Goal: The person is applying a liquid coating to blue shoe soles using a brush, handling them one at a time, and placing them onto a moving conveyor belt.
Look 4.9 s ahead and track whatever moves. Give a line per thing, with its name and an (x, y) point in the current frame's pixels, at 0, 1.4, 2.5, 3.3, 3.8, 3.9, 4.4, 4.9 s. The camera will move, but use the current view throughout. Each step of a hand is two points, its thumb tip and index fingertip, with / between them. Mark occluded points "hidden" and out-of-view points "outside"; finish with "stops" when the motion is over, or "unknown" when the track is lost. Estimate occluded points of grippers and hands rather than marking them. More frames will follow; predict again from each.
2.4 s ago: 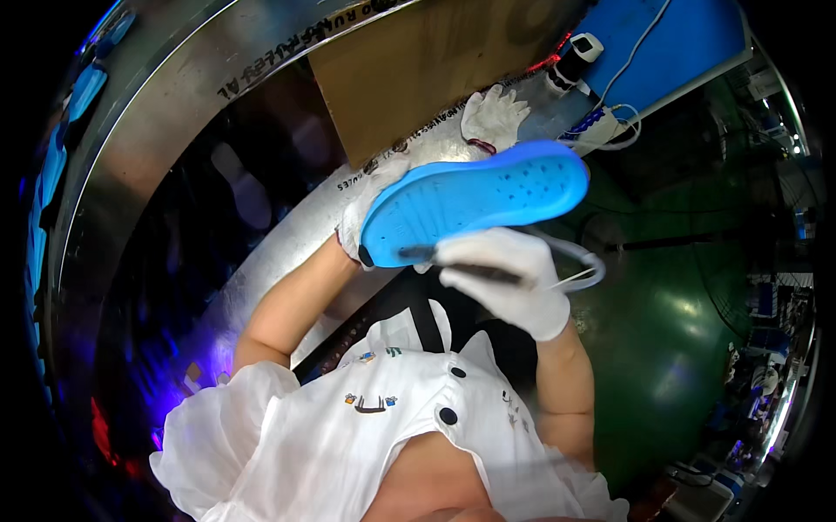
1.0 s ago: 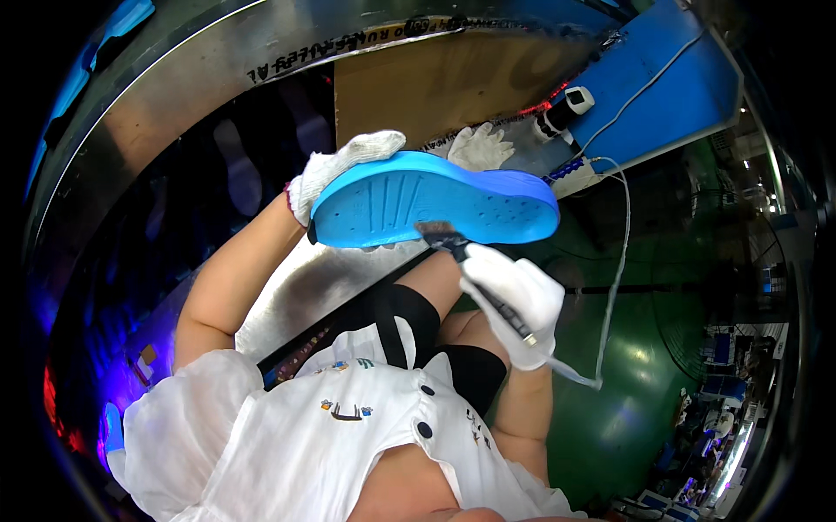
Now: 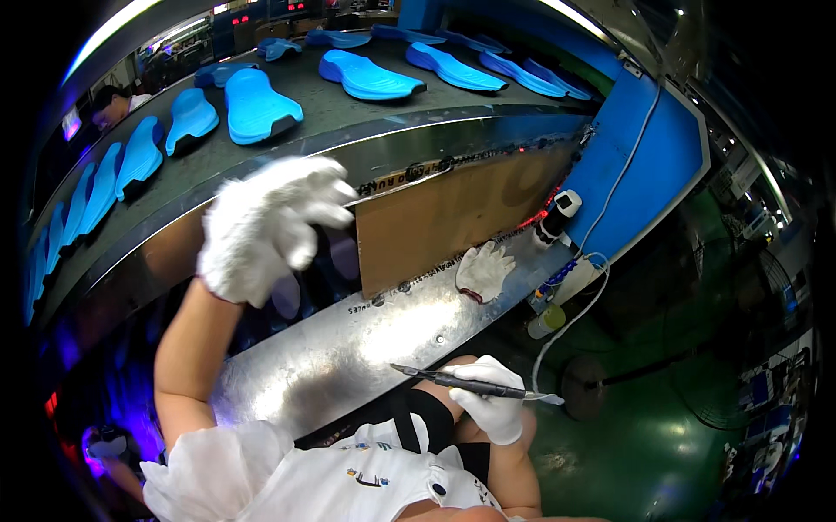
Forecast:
black brush with feed tube: (460, 382) (485, 365) (472, 364) (447, 371) (430, 399) (426, 399) (447, 385) (472, 380)
blue shoe sole: hidden (412, 326) (431, 314) (448, 328) (460, 354) (459, 353) (452, 337) (441, 324)
left hand: (290, 169)/(328, 167) (379, 319)/(429, 339) (389, 317)/(451, 342) (395, 294)/(446, 319) (423, 306)/(439, 329) (426, 310)/(438, 325) (419, 317)/(441, 305) (411, 279)/(426, 301)
right hand: (448, 392)/(455, 372) (485, 364)/(487, 357) (444, 366)/(453, 353) (433, 375)/(442, 360) (411, 403)/(412, 386) (423, 399)/(418, 383) (445, 394)/(443, 379) (470, 392)/(466, 373)

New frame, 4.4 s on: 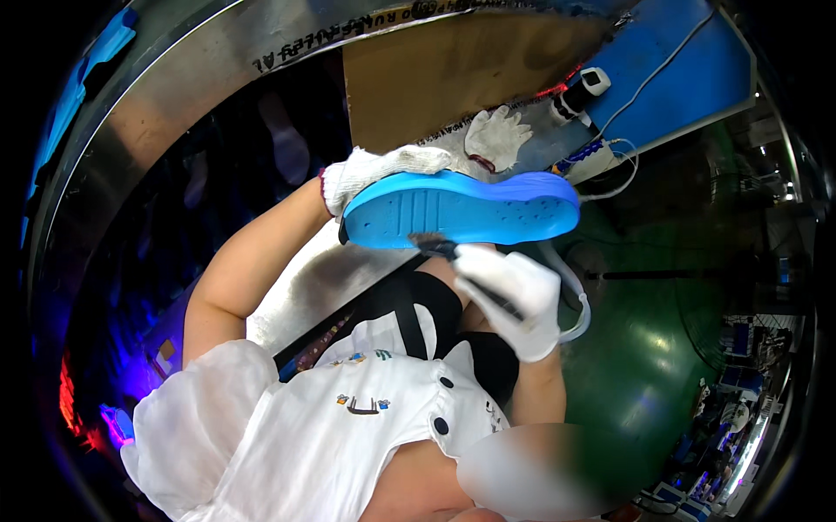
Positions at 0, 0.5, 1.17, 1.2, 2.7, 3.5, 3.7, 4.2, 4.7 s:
black brush with feed tube: (470, 275) (500, 270) (522, 288) (508, 283) (485, 245) (496, 228) (414, 295) (423, 280) (438, 283)
blue shoe sole: (460, 210) (447, 196) outside outside outside stops
blue shoe sole: hidden hidden hidden hidden (395, 193) (438, 204) (429, 191) (435, 190) (432, 183)
left hand: (435, 187)/(459, 173) (423, 139)/(439, 167) (160, 5)/outside (156, 5)/outside (348, 188)/(408, 206) (374, 205)/(443, 218) (364, 192)/(445, 200) (406, 211)/(445, 211) (367, 178)/(452, 192)
right hand: (466, 286)/(466, 268) (495, 285)/(495, 261) (502, 299)/(520, 273) (491, 293)/(508, 269) (489, 241)/(490, 233) (445, 242)/(453, 230) (415, 276)/(417, 266) (418, 268)/(427, 251) (429, 271)/(439, 259)

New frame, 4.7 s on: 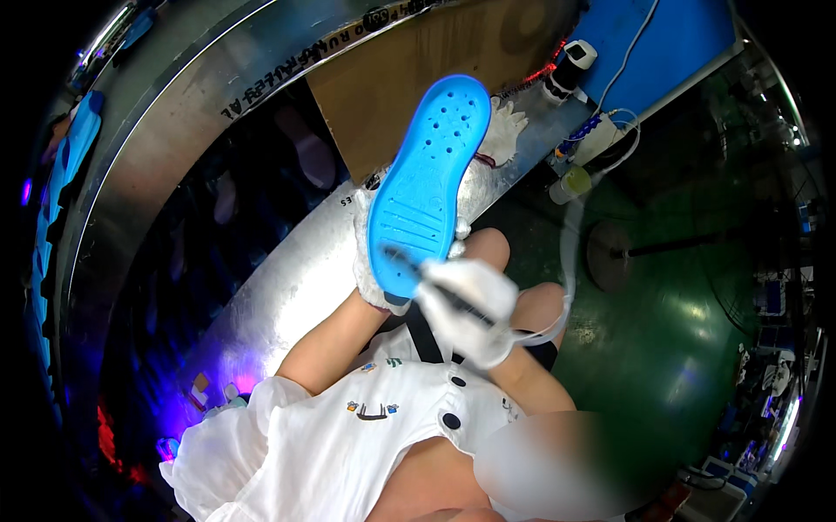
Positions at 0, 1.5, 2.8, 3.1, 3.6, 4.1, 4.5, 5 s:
black brush with feed tube: (441, 288) (496, 258) (483, 246) (509, 238) (484, 241) (449, 220) (437, 271) (444, 280)
blue shoe sole: (427, 187) (442, 190) (182, 15) stops
blue shoe sole: hidden hidden hidden (355, 189) (409, 206) (429, 199) (439, 197) (432, 190)
left hand: (358, 195)/(445, 194) (388, 139)/(420, 162) (323, 253)/(312, 231) (374, 288)/(369, 283) (378, 212)/(423, 224) (389, 209)/(446, 209) (372, 218)/(444, 216) (365, 208)/(449, 205)
right hand: (431, 278)/(438, 264) (485, 278)/(475, 258) (465, 255)/(469, 236) (498, 241)/(502, 226) (487, 236)/(485, 229) (443, 220)/(452, 216) (432, 263)/(439, 248) (440, 269)/(446, 255)

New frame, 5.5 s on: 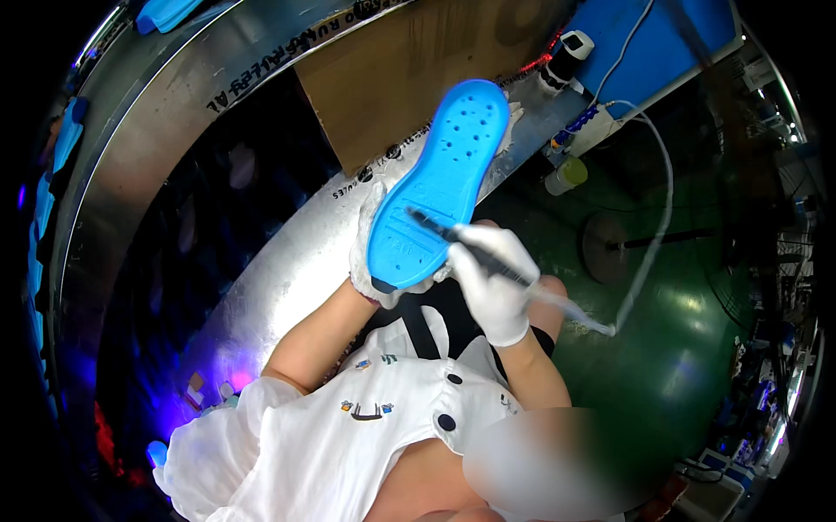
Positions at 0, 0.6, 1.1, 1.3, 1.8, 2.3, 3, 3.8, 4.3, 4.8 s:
black brush with feed tube: (470, 248) (426, 300) (446, 289) (468, 280) (497, 268) (483, 237) (480, 278) (480, 266) (466, 275) (507, 251)
blue shoe sole: (438, 187) (469, 216) (463, 221) (462, 213) (448, 198) (447, 180) outside stops
left hand: (371, 189)/(446, 200) (410, 176)/(452, 196) (417, 174)/(438, 198) (412, 172)/(430, 185) (393, 147)/(423, 177) (362, 173)/(434, 178) unknown
right hand: (448, 259)/(453, 247) (427, 309)/(418, 291) (448, 299)/(441, 282) (463, 299)/(450, 279) (495, 286)/(480, 267) (458, 252)/(464, 233) (458, 284)/(463, 261) (471, 274)/(473, 249) (448, 285)/(448, 264) (485, 260)/(486, 237)

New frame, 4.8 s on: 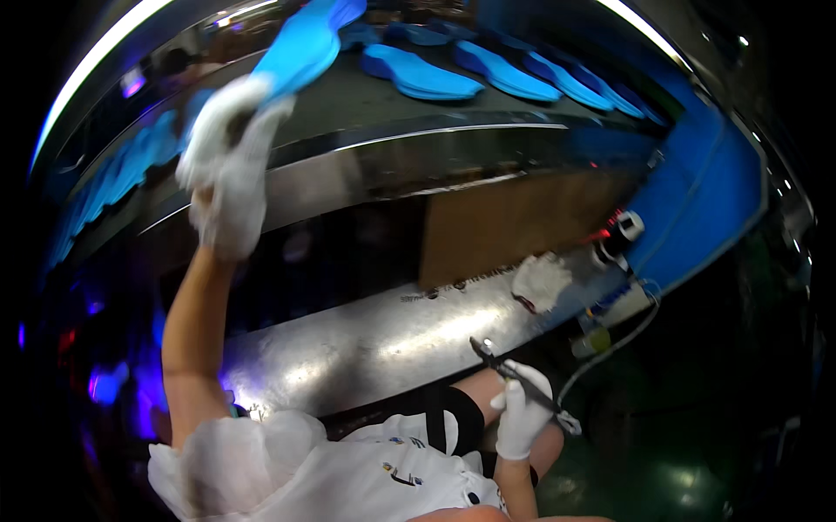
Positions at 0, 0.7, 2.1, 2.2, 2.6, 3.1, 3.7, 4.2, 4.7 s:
black brush with feed tube: (519, 378) (478, 316) (478, 369) (435, 406) (468, 380) (435, 394) (439, 421) (447, 399) (476, 391)
blue shoe sole: (303, 47) (449, 324) (467, 321) (470, 316) (472, 323) (482, 355) (465, 353) (463, 340) (458, 325)
left hand: (249, 125)/(251, 100) (402, 321)/(417, 325) (426, 300)/(488, 328) (431, 298)/(489, 328) (432, 286)/(492, 324) (456, 304)/(473, 328) (459, 308)/(471, 312) (464, 299)/(478, 305) (446, 270)/(457, 279)
right hand: (500, 382)/(505, 365) (469, 314)/(473, 318) (461, 374)/(468, 361) (438, 392)/(444, 379) (436, 392)/(447, 377) (438, 407)/(428, 387) (439, 412)/(429, 396) (459, 413)/(445, 392) (479, 402)/(471, 386)

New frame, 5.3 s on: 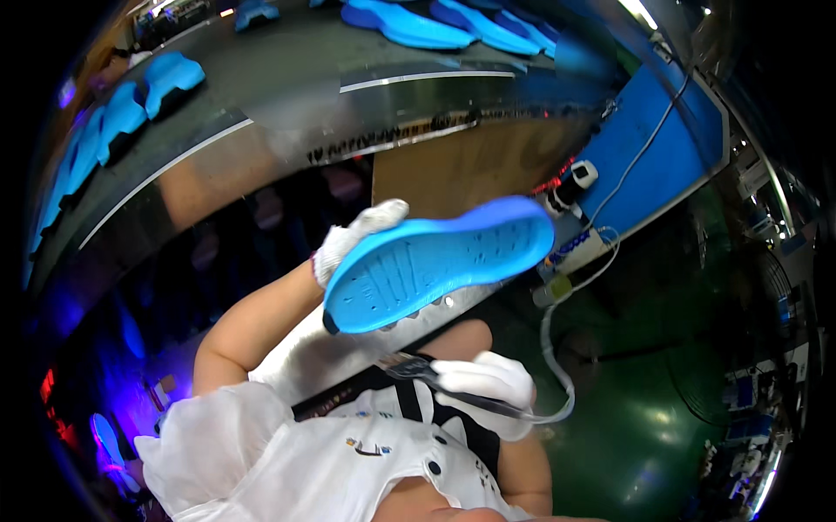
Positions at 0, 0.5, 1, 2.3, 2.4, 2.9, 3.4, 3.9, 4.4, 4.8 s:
black brush with feed tube: (455, 389) (468, 352) (466, 334) (448, 312) (459, 348) (429, 355) (456, 341) (463, 338) (430, 368) (425, 375)
blue shoe sole: (438, 264) (291, 35) hidden hidden hidden hidden hidden hidden hidden hidden
blue shoe sole: hidden hidden (195, 121) (433, 277) (438, 276) (448, 279) (445, 275) (460, 285) (465, 316) (461, 318)
left hand: (392, 194)/(435, 217) (231, 79)/(244, 48) (198, 213)/(199, 189) (388, 280)/(438, 293) (386, 280)/(436, 289) (413, 299)/(455, 313) (409, 286)/(461, 300) (409, 267)/(454, 288) (431, 271)/(456, 295) (432, 267)/(448, 288)
right hand: (442, 395)/(445, 377) (458, 355)/(461, 342) (459, 337)/(466, 323) (441, 314)/(450, 308) (449, 341)/(457, 331) (432, 350)/(441, 333) (444, 339)/(453, 328) (439, 350)/(448, 337) (418, 373)/(418, 358) (428, 374)/(426, 359)

